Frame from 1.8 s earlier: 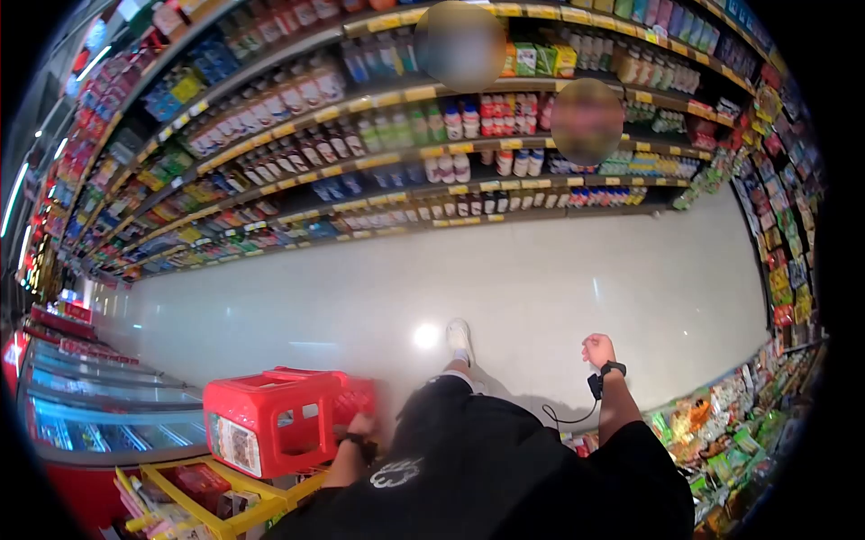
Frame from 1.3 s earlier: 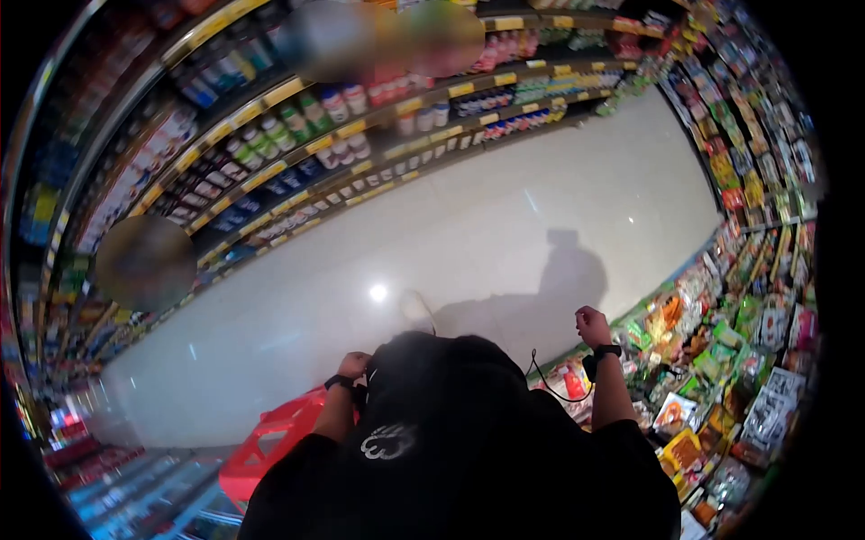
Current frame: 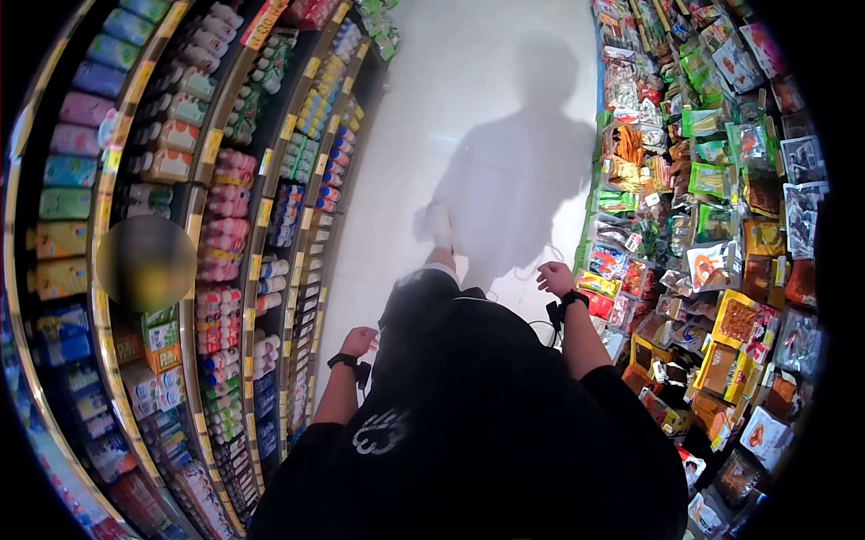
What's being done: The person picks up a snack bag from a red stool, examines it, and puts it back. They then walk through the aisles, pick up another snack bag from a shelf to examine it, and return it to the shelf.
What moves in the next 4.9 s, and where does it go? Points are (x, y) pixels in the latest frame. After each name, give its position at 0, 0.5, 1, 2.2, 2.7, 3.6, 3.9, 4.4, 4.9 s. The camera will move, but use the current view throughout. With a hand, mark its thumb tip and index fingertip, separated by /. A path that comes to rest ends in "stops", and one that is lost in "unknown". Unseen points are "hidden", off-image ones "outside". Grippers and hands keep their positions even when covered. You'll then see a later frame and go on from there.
left hand: (375, 327)/(378, 330) (381, 228)/(384, 235) (434, 98)/(432, 104) (488, 51)/(485, 60) (507, 23)/(507, 30) outside/(516, 2) outside outside outside
right hand: (539, 263)/(536, 266) (601, 226)/(596, 229) (614, 162)/(609, 165) (603, 72)/(601, 77) (613, 60)/(613, 66) (610, 10)/(609, 15) outside/(612, 2) outside outside

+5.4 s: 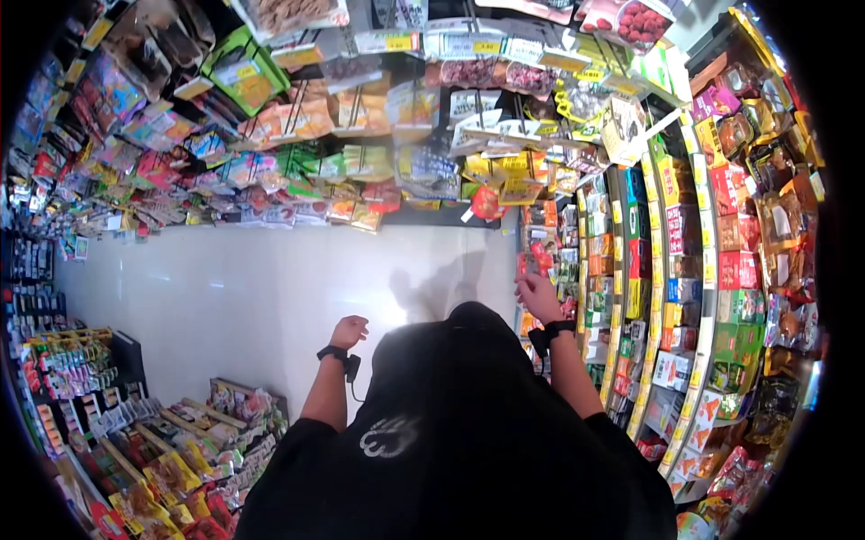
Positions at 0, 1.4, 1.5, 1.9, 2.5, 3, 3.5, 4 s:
green and white bag of dried plums: (291, 13) (291, 13) (291, 13) (291, 13) (354, 10) (328, 32) (312, 156) (278, 317)
left hand: (366, 316)/(368, 319) (306, 110)/(307, 104) (292, 97)/(293, 89) (228, 47)/(216, 35) (248, 67)/(245, 58) (231, 101)/(225, 93) (229, 221)/(223, 219) (206, 382)/(192, 375)
right hand: (519, 278)/(515, 279) (398, 96)/(384, 90) (379, 85)/(362, 74) (346, 2)/outside (346, 30)/(341, 23) (347, 45)/(343, 35) (319, 130)/(303, 121) (211, 281)/(189, 293)

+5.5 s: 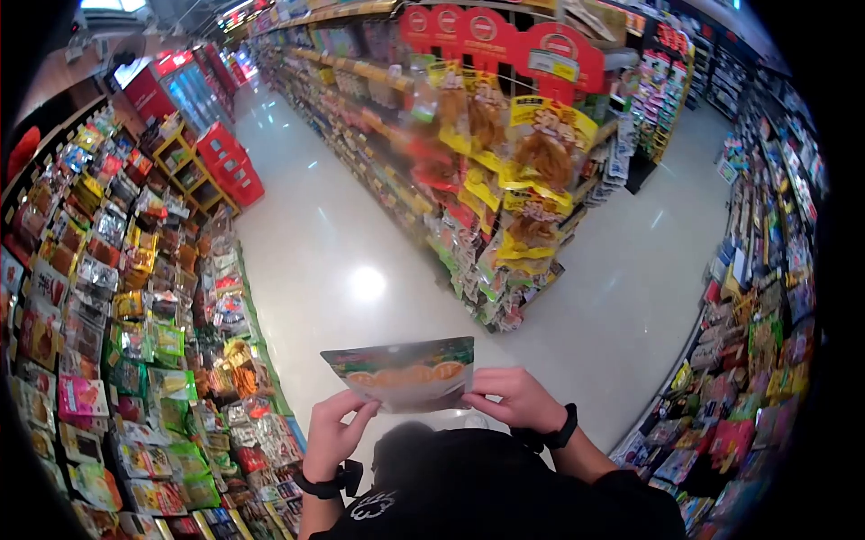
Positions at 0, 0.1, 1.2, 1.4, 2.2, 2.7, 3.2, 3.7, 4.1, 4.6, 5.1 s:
green and white bag of dried plums: (406, 374) (396, 364) (236, 243) (225, 234) (203, 193) (183, 192) (190, 174) (200, 149) (204, 142) (214, 131) (221, 118)
left hand: (375, 402)/(373, 401) (367, 395)/(366, 395) (223, 280)/(223, 271) (217, 265)/(214, 258) (197, 210)/(191, 215) (176, 205)/(173, 210) (180, 184)/(180, 185) (192, 157)/(189, 157) (196, 147)/(193, 149) (203, 136)/(202, 136) (208, 124)/(209, 124)
right hand: (470, 397)/(475, 395) (458, 389)/(464, 387) (265, 256)/(261, 260) (251, 236)/(249, 244) (222, 183)/(221, 188) (195, 182)/(193, 186) (199, 168)/(198, 170) (208, 143)/(207, 146) (212, 136)/(211, 138) (217, 129)/(217, 130) (220, 119)/(220, 120)

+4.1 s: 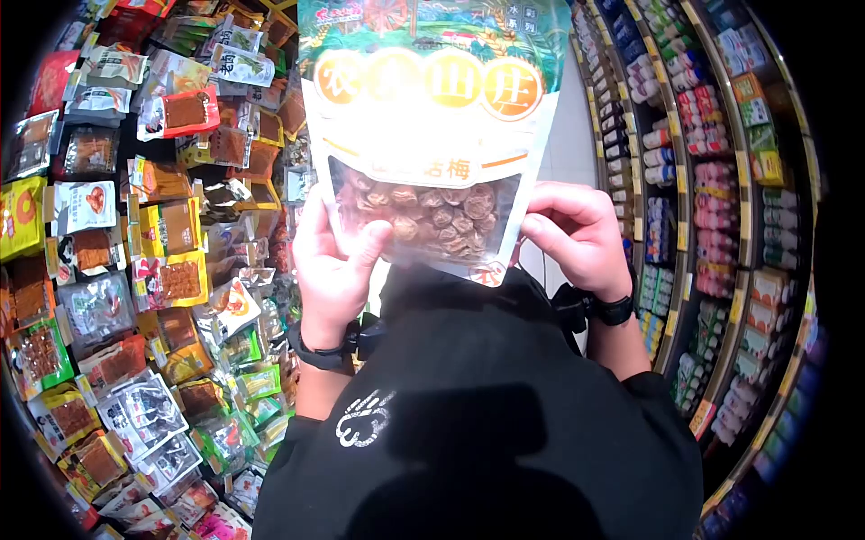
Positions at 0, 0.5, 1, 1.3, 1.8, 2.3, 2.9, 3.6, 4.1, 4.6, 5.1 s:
green and white bag of dried plums: (430, 135) outside outside outside outside outside outside stops
left hand: (387, 224)/(351, 167) (396, 6)/outside outside outside outside outside outside outside outside (571, 46)/(574, 48) (575, 44)/(575, 47)
right hand: (519, 224)/(507, 219) (489, 23)/(481, 19) outside outside outside outside outside outside outside outside outside

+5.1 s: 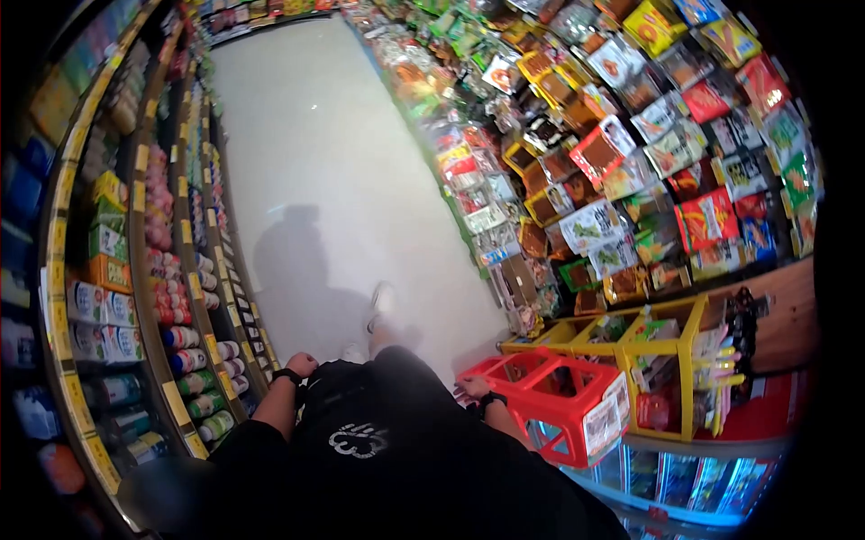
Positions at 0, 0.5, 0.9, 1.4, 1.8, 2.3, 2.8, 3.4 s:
left hand: (317, 359)/(315, 362) (295, 380)/(293, 382) (280, 284)/(282, 292) (285, 276)/(282, 281) (283, 235)/(285, 239) (286, 142)/(287, 151) (281, 138)/(283, 144) (291, 95)/(291, 102)
right hand: (455, 379)/(451, 381) (411, 301)/(411, 307) (400, 251)/(398, 258) (409, 222)/(408, 228) (409, 191)/(409, 199) (393, 113)/(392, 119) (404, 112)/(401, 119) outside

